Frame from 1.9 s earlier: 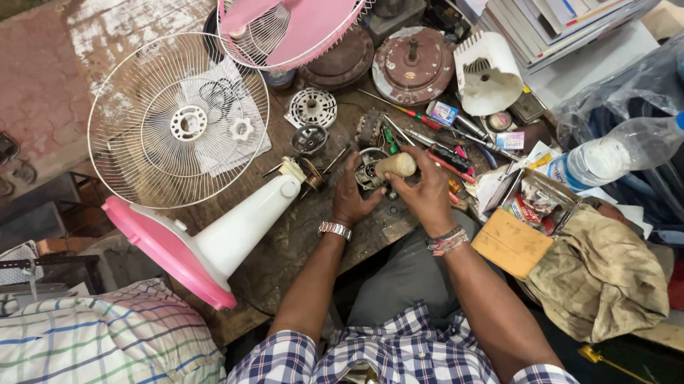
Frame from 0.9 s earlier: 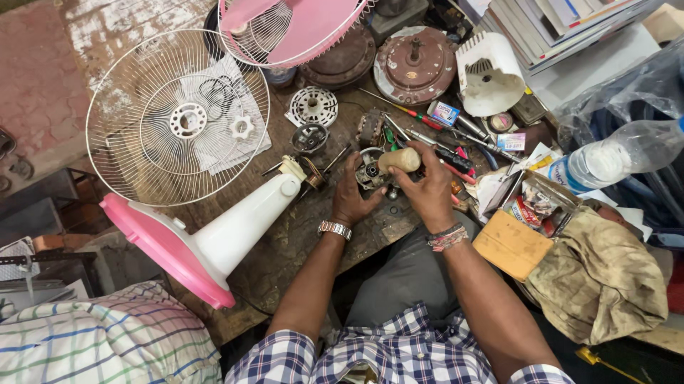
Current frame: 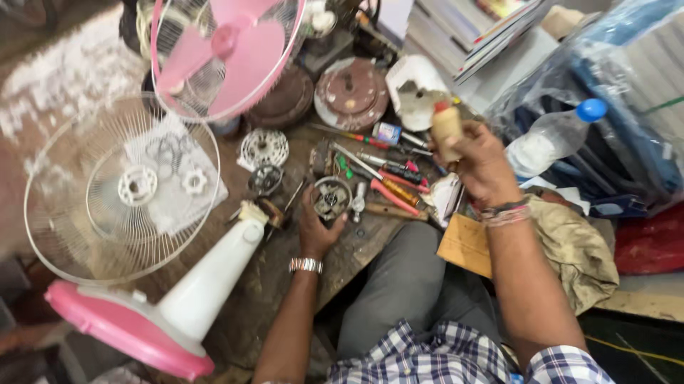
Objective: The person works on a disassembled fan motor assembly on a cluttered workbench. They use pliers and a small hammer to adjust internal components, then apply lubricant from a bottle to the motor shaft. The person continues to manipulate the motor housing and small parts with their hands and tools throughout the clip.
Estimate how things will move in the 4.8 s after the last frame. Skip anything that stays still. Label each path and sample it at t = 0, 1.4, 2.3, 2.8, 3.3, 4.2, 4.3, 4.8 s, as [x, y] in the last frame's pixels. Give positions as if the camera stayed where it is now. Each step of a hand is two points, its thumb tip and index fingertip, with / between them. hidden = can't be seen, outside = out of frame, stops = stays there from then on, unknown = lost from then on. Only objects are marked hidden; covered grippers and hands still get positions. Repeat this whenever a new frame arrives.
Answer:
small beige oil bottle with red nozzle: [447, 131] [429, 169] stops
right hand: [449, 141]/[452, 122] [361, 235]/[363, 227] [333, 211]/[323, 194] [333, 208]/[325, 192] [334, 206]/[327, 195] [367, 227]/[365, 219] [367, 233]/[364, 223] [357, 249]/[355, 248]

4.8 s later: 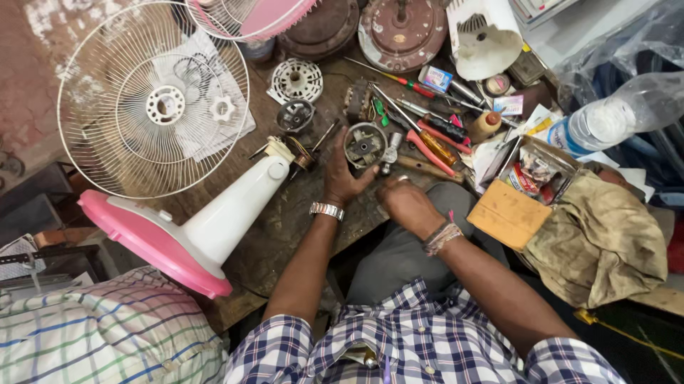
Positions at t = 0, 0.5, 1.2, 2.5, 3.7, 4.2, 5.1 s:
right hand: [387, 202]/[385, 201] [378, 161]/[376, 151] [366, 159]/[359, 151] [359, 154]/[362, 151] [363, 154]/[362, 150] [338, 166]/[391, 90] [418, 125]/[434, 119]

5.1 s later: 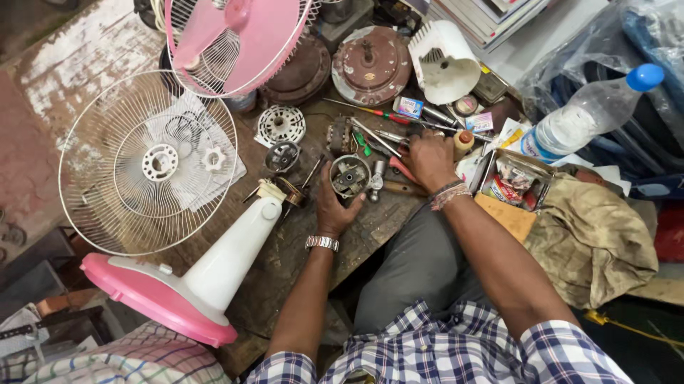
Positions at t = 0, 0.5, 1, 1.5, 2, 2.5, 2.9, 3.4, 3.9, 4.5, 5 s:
black-handled screwdriver: [415, 141] [467, 168] [388, 143] [410, 154] [392, 162] [368, 162] [360, 160] [354, 164] [346, 172] [340, 176] [335, 179]
round metal motor end cover: [349, 176] [353, 178] [351, 179] [352, 181] [349, 180] [349, 182] [348, 182] [347, 186] [345, 183] [341, 184] [342, 189]
left hand: [363, 197]/[327, 163] [365, 199]/[330, 165] [364, 197]/[328, 163] [364, 198]/[337, 167] [363, 201]/[339, 175] stops
right hand: [399, 157]/[414, 150] [477, 179]/[467, 164] [384, 152]/[386, 121] [400, 166]/[427, 127] [379, 174]/[425, 144] [357, 177]/[370, 131] [357, 179]/[362, 131] [356, 180]/[350, 144] [340, 185]/[333, 150] [336, 190]/[323, 154] [337, 195]/[320, 166]

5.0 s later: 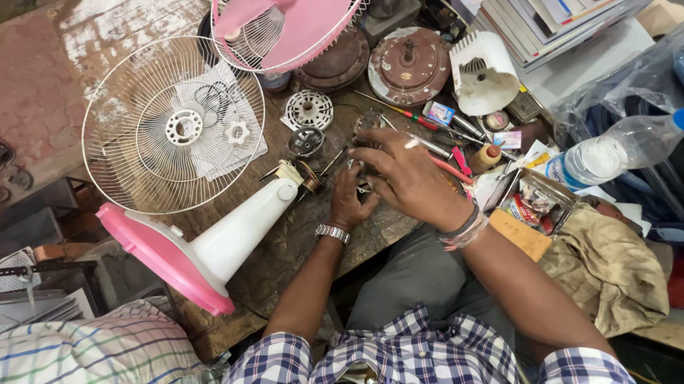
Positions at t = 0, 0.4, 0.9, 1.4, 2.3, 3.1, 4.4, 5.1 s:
round metal motor end cover: [363, 179] [363, 179] [362, 174] [363, 179] [365, 181] [365, 184] [368, 161] [364, 167]
left hand: [377, 194]/[362, 166] [378, 194]/[362, 166] [378, 192]/[361, 166] [379, 190]/[361, 160] [378, 194]/[361, 167] [379, 193]/[361, 167] [386, 191]/[379, 172] [376, 187]/[365, 170]
right hand: [367, 182]/[357, 150] [367, 181]/[356, 152] [364, 177]/[356, 137] [367, 180]/[355, 147] [361, 180]/[346, 145] [367, 180]/[354, 151] [356, 188]/[343, 161] [364, 184]/[373, 152]

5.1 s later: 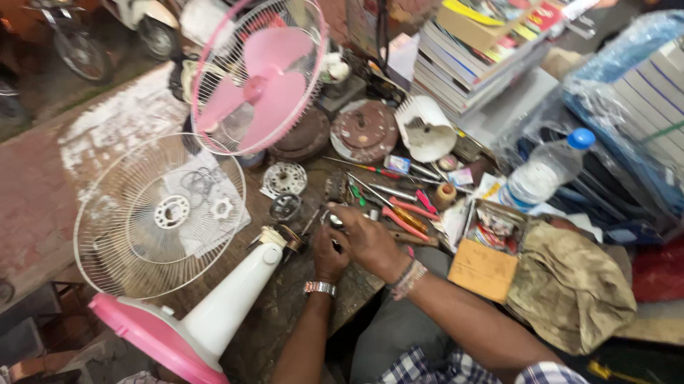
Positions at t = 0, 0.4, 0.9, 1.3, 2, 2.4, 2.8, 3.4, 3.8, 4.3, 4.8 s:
black-handled screwdriver: [336, 220] [403, 184] [397, 196] [395, 198] [399, 196] stops
right hand: [332, 234]/[334, 203] [393, 186]/[420, 169] [404, 199]/[429, 184] [403, 196]/[426, 184] [408, 196]/[428, 187] [408, 197]/[427, 187] stops

